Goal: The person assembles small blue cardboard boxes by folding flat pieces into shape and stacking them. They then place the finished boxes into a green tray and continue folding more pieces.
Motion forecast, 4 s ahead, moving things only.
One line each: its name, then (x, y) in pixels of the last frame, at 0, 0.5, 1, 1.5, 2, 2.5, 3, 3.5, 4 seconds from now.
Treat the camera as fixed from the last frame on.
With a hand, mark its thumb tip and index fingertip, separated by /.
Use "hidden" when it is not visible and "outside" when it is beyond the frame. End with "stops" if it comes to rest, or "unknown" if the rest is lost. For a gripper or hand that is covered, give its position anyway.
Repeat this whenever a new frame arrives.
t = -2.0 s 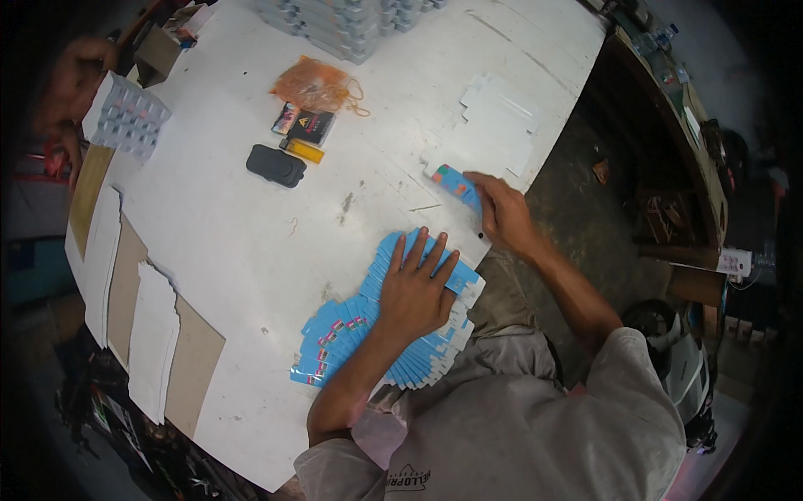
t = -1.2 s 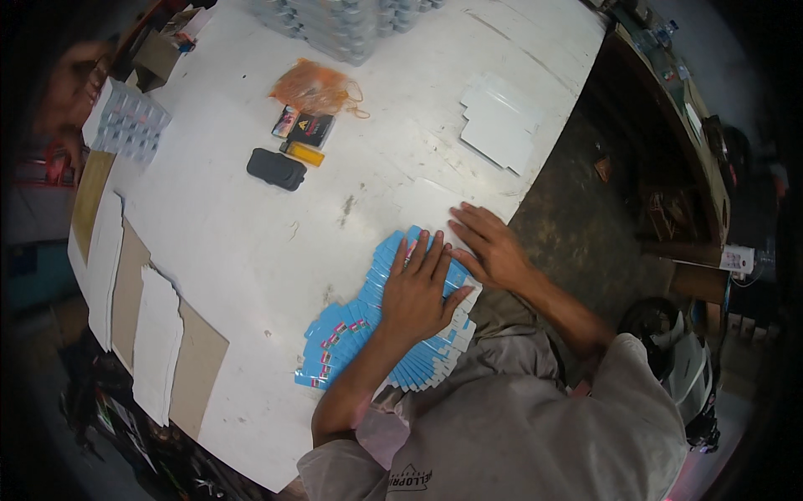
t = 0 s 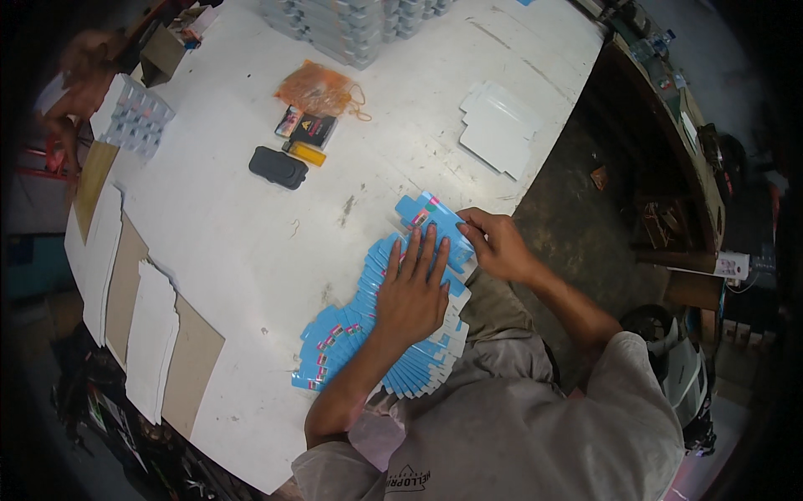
blue and white flat box blank: (438, 230) (439, 262) (445, 271) (445, 271) (445, 271) hidden hidden hidden hidden
blue and white flat box blank: (498, 130) (498, 130) (469, 191) (476, 178) (445, 221) (435, 257) (429, 259) hidden hidden
blue and white flat box blank: hidden hidden (503, 124) (503, 124) (503, 124) (481, 163) (460, 195) (442, 234) (438, 265)
left hand: (447, 284)/(445, 240) (445, 292)/(443, 243) (450, 281)/(436, 250) (444, 288)/(437, 245) (449, 282)/(445, 238) (461, 288)/(446, 254) (461, 285)/(448, 256) (445, 279)/(447, 237) (446, 289)/(440, 246)
right hand: (462, 226)/(454, 222) (451, 261)/(451, 262) (480, 193)/(478, 170) (464, 232)/(460, 214) (461, 230)/(458, 205) (495, 159)/(493, 135) (458, 212)/(467, 180) (464, 240)/(456, 229) (457, 254)/(453, 250)

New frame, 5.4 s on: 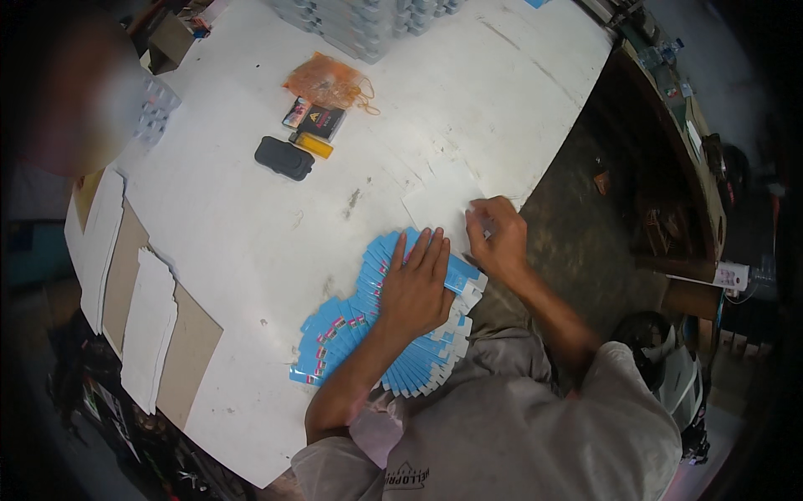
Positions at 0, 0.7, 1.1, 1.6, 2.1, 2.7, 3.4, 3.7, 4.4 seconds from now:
blue and white flat box blank: (445, 209) (489, 159) (489, 159) (461, 210) (486, 164) (473, 176) (469, 189) (460, 195) (447, 223)
left hand: (455, 287)/(440, 241) (475, 291)/(443, 238) (471, 285)/(443, 238) (452, 275)/(446, 238) (475, 296)/(443, 237) unknown
right hand: (470, 214)/(478, 199) (476, 204)/(485, 169) (491, 202)/(485, 185) (464, 221)/(462, 200) (487, 196)/(488, 184) (479, 208)/(481, 208) (459, 219)/(475, 219) (462, 226)/(468, 214) (462, 226)/(463, 210)

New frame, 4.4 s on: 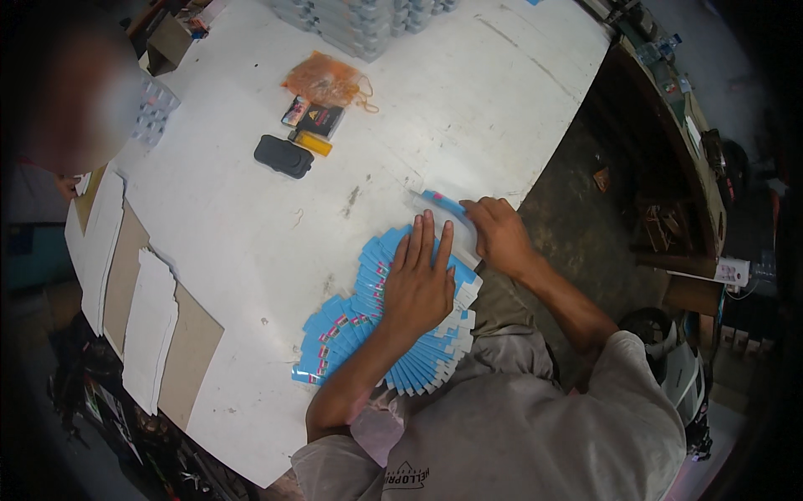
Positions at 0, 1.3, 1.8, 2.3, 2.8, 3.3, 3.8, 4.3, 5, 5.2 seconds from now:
blue and white flat box blank: (447, 222) (453, 254) (454, 261) (449, 267) stops
blue and white flat box blank: hidden (468, 189) (471, 186) (473, 184) (469, 187) (463, 197) (466, 201) (582, 143) (508, 137) (501, 135)
left hand: (452, 269)/(443, 223) (445, 277)/(441, 229) (449, 282)/(445, 231) (463, 279)/(455, 245) stops
right hand: (462, 224)/(462, 208) (464, 217)/(471, 195) (453, 250)/(440, 238) (467, 213)/(468, 192) (470, 215)/(471, 209) (460, 216)/(466, 210) (469, 194)/(468, 202) (625, 136)/(613, 143) (520, 142)/(518, 127) (505, 139)/(508, 125)

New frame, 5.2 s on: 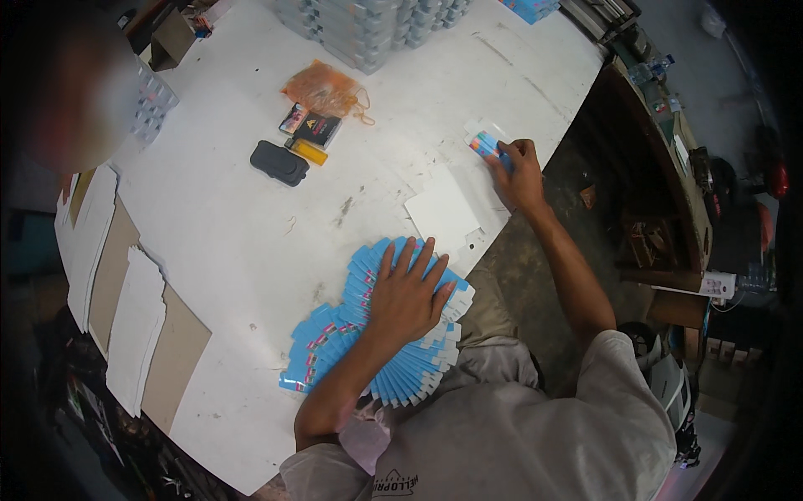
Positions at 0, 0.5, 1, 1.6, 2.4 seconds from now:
blue and white flat box blank: (492, 152) (442, 258) (442, 268) (444, 276) (438, 291)
blue and white flat box blank: (443, 210) (443, 210) (443, 210) (443, 210) (440, 243)
left hand: (449, 284)/(443, 258) (436, 286)/(443, 244) (426, 297)/(436, 249) (432, 295)/(442, 245) (442, 288)/(439, 249)
right hand: (496, 156)/(500, 142) (468, 260)/(465, 255) (438, 250)/(443, 246) (448, 269)/(452, 264) (458, 241)/(455, 231)

